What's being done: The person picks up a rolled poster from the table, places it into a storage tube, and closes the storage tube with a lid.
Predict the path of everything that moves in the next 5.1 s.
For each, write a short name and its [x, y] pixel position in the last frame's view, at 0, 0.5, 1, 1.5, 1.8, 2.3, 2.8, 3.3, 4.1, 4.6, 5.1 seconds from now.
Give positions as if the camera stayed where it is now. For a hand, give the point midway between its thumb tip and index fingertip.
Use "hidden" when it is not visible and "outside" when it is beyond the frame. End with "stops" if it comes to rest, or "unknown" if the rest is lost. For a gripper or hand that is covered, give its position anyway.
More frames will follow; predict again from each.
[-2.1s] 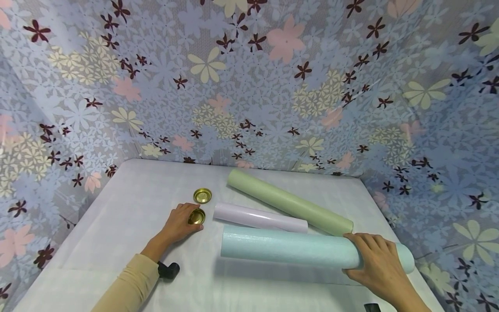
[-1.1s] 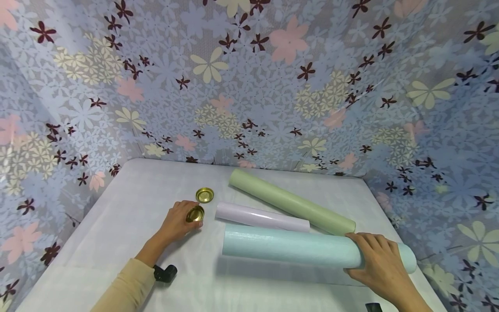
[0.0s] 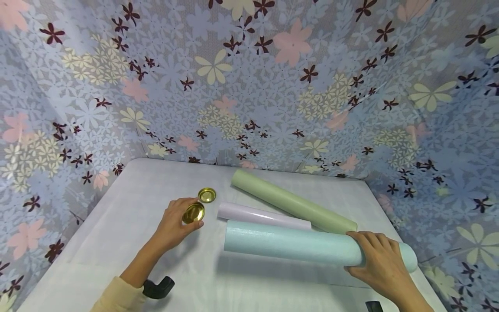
gold metal lid: [193, 212] [193, 214] [195, 219] [202, 225] [208, 227] [214, 229] [218, 231] [220, 232] [224, 235] [226, 236] [228, 235]
left hand: [208, 210] [207, 212] [210, 216] [216, 222] [220, 223] [224, 226] [226, 228] [227, 228] [232, 233] [235, 233] [238, 233]

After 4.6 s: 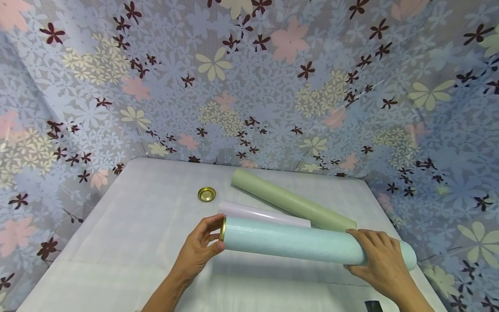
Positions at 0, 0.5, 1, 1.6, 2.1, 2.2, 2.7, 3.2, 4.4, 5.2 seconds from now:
light blue storage tube: [313, 244] [315, 244] [316, 244] [317, 244] [316, 245] [316, 244] [316, 249] [314, 254] [307, 268] [304, 272]
left hand: [232, 227] [235, 227] [235, 228] [234, 229] [228, 224] [229, 223] [250, 238] [256, 247] [252, 259] [249, 263]
right hand: [351, 248] [352, 248] [352, 248] [354, 249] [354, 249] [353, 249] [353, 254] [353, 258] [339, 270] [336, 274]

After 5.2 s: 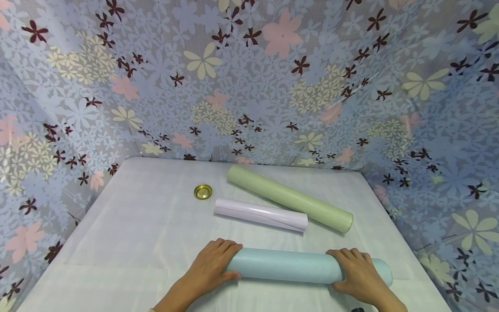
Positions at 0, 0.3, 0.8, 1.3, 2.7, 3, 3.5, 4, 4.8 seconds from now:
left hand: [248, 260] [247, 260] [247, 258] [247, 256] [241, 207] [242, 205] [244, 206] [246, 208] [249, 212]
right hand: [334, 267] [333, 268] [331, 263] [333, 244] [324, 201] [321, 201] [315, 203] [312, 204] [310, 205]

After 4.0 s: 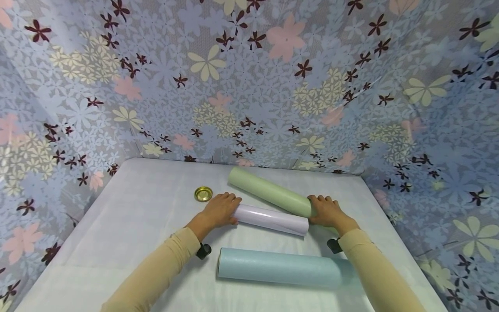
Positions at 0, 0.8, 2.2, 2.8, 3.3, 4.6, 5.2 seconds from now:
light green storage tube: [289, 200] [290, 199] [292, 200] [296, 201] [299, 199] [306, 193] [313, 192]
rolled white poster: [261, 217] [263, 218] [261, 215] [260, 211] [258, 209] [241, 201] [228, 197]
left hand: [246, 211] [250, 214] [247, 212] [245, 208] [242, 206] [226, 199] [212, 196]
right hand: [313, 208] [311, 208] [314, 209] [319, 208] [322, 206] [333, 203] [340, 201]

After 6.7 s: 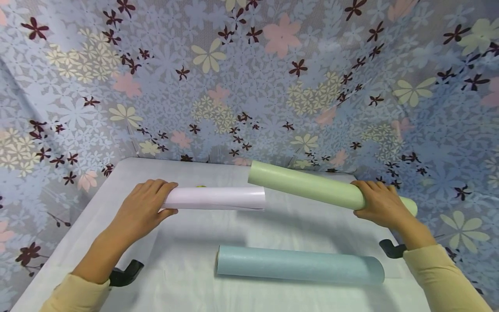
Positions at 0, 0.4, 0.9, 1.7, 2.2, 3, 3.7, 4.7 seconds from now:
rolled white poster: [201, 198] [192, 193] [188, 189] [185, 188] [187, 187] [194, 187] [210, 189] [227, 188]
left hand: [183, 199] [175, 195] [170, 192] [168, 191] [170, 191] [175, 190] [191, 189] [208, 188]

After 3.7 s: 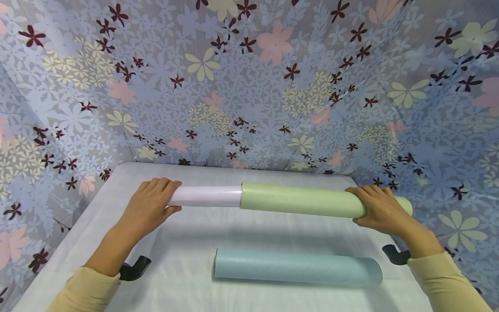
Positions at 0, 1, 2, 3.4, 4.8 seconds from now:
light green storage tube: [325, 202] [322, 201] [317, 202] [313, 202] [317, 202]
rolled white poster: [207, 196] [223, 195] [230, 196] [224, 198] [225, 196]
left hand: [187, 197] [204, 195] [222, 197] [233, 200] [203, 194]
right hand: [354, 206] [350, 204] [346, 205] [342, 204] [348, 205]

